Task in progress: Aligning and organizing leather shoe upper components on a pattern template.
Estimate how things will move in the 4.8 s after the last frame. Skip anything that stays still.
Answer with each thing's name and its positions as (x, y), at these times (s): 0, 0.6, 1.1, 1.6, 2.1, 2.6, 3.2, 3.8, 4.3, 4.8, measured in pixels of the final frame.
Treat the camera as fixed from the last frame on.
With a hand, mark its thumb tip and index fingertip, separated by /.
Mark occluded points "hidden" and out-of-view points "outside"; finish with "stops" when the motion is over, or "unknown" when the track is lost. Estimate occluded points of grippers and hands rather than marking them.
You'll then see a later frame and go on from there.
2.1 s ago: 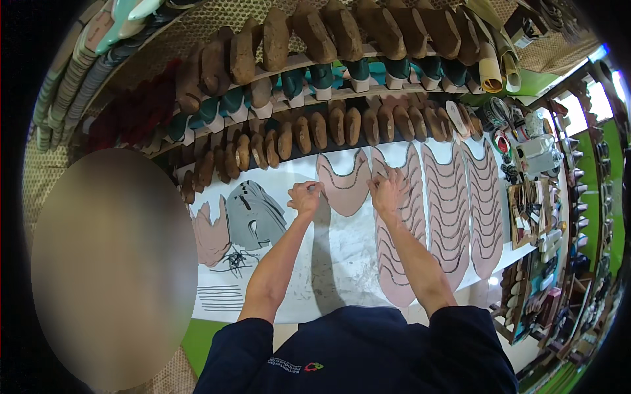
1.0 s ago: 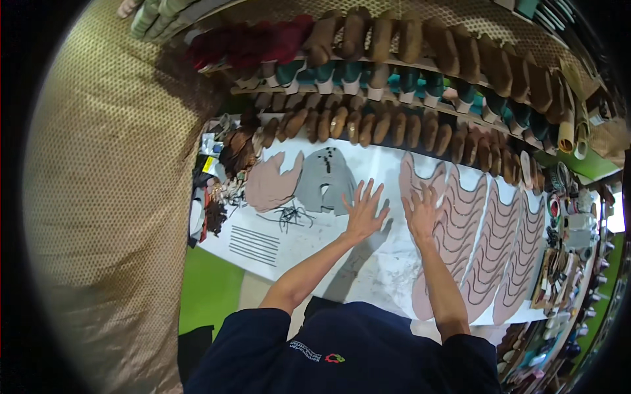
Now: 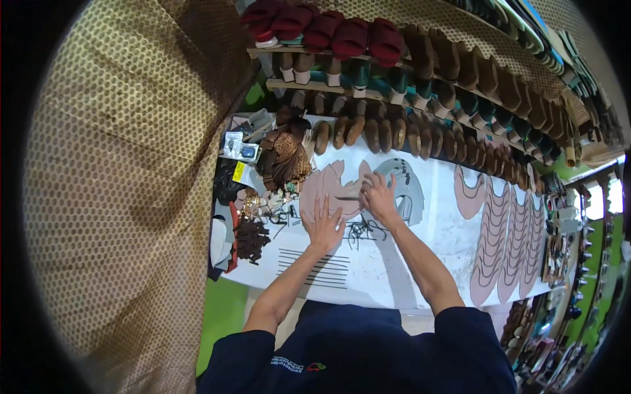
pink U-shaped leather shoe upper: (342, 195) (355, 119) (399, 229) (403, 282) (402, 286) (402, 287) (402, 287) (402, 287) (402, 287) (401, 279)
thin black reinforcement strip: (309, 253) (309, 253) (309, 253) (309, 253) (309, 253) (319, 254) (339, 258) (406, 281) stops
left hand: (344, 222)/(341, 209) (345, 221)/(342, 209) (332, 230)/(325, 208) (309, 266)/(297, 247) (307, 267)/(299, 253) (327, 257)/(328, 248) (347, 261)/(345, 257) (380, 271)/(379, 267) (376, 265)/(385, 257) (371, 257)/(385, 250)
right hand: (362, 195)/(363, 192) (372, 124)/(371, 120) (417, 213)/(421, 209) (402, 287)/(403, 286) (385, 288)/(388, 286) (348, 254)/(350, 253) (358, 257)/(361, 254) (425, 292)/(427, 291) (429, 292)/(431, 290) (384, 268)/(386, 269)

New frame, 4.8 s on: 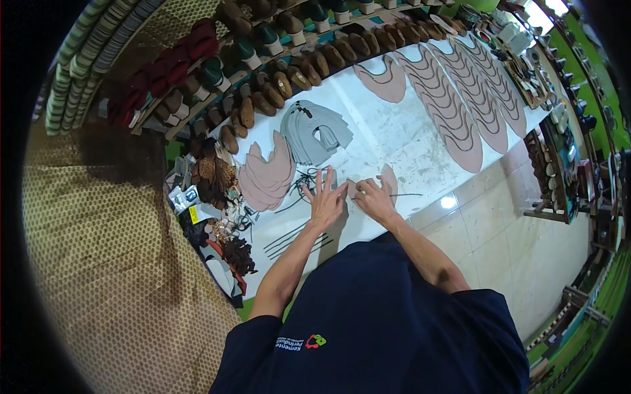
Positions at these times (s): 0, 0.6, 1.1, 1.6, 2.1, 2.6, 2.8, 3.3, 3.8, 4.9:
right hand: (356, 200)/(358, 199) (354, 180)/(355, 179) (353, 180)/(355, 179) (357, 183)/(358, 181) (367, 186)/(369, 186) (364, 189)/(368, 191) (364, 188)/(368, 189) (364, 190)/(367, 192) (362, 192)/(366, 194) (371, 196)/(373, 190)

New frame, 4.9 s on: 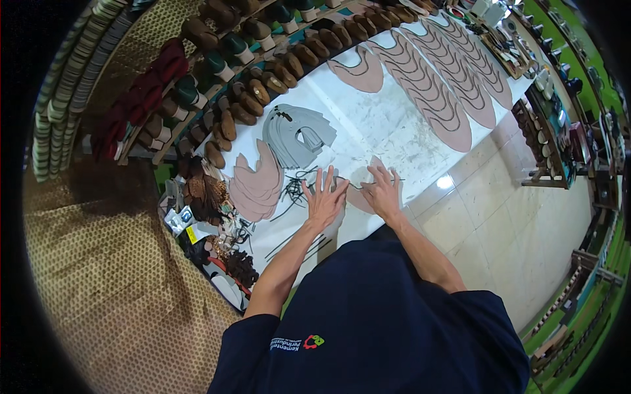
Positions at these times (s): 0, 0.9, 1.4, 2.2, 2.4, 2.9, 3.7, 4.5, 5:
right hand: (364, 190)/(365, 184) (360, 194)/(364, 193) (358, 195)/(363, 193) (358, 190)/(363, 189) (356, 190)/(361, 186) (365, 196)/(368, 195) stops

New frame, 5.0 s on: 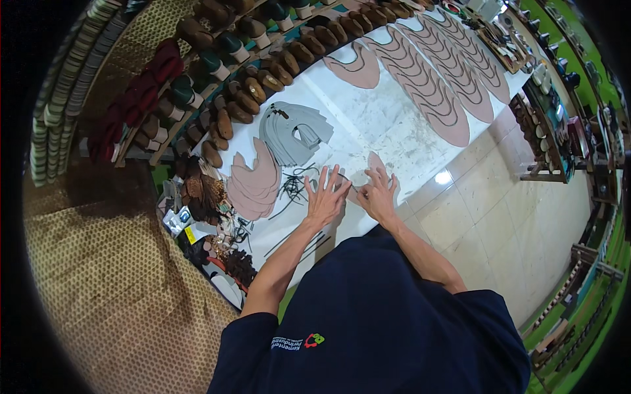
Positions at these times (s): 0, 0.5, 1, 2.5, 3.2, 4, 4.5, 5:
pink U-shaped leather shoe upper: (357, 198) (359, 198) (360, 198) (366, 198) (370, 197) stops
left hand: (342, 196)/(351, 181) (342, 198)/(352, 183) (343, 202)/(353, 184) (353, 204)/(355, 187) (356, 204)/(353, 189) stops

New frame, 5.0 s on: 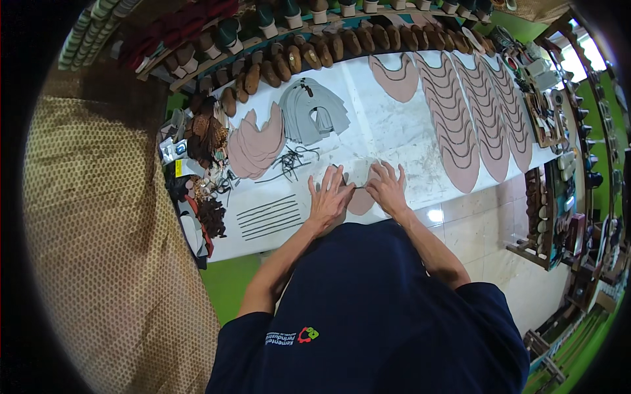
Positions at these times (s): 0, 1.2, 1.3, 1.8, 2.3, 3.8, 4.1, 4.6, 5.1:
left hand: (344, 198)/(353, 186) (355, 200)/(360, 186) (355, 200)/(360, 186) (360, 203)/(360, 187) unknown
right hand: (368, 189)/(370, 187) (368, 187)/(371, 183) (370, 187)/(373, 182) (381, 188)/(383, 186) (388, 186)/(388, 182) (378, 178)/(381, 174) (377, 177)/(380, 173) stops

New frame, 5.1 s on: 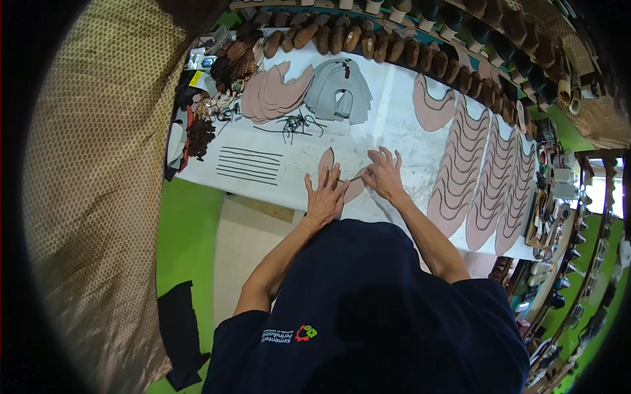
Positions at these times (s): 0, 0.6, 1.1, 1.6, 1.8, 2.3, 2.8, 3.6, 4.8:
left hand: (342, 195)/(350, 181) (345, 195)/(351, 183) (348, 194)/(353, 182) (351, 193)/(356, 180) (352, 193)/(357, 178) (353, 190)/(358, 177) (353, 189)/(357, 177) (357, 186)/(362, 173) (358, 184)/(362, 169)

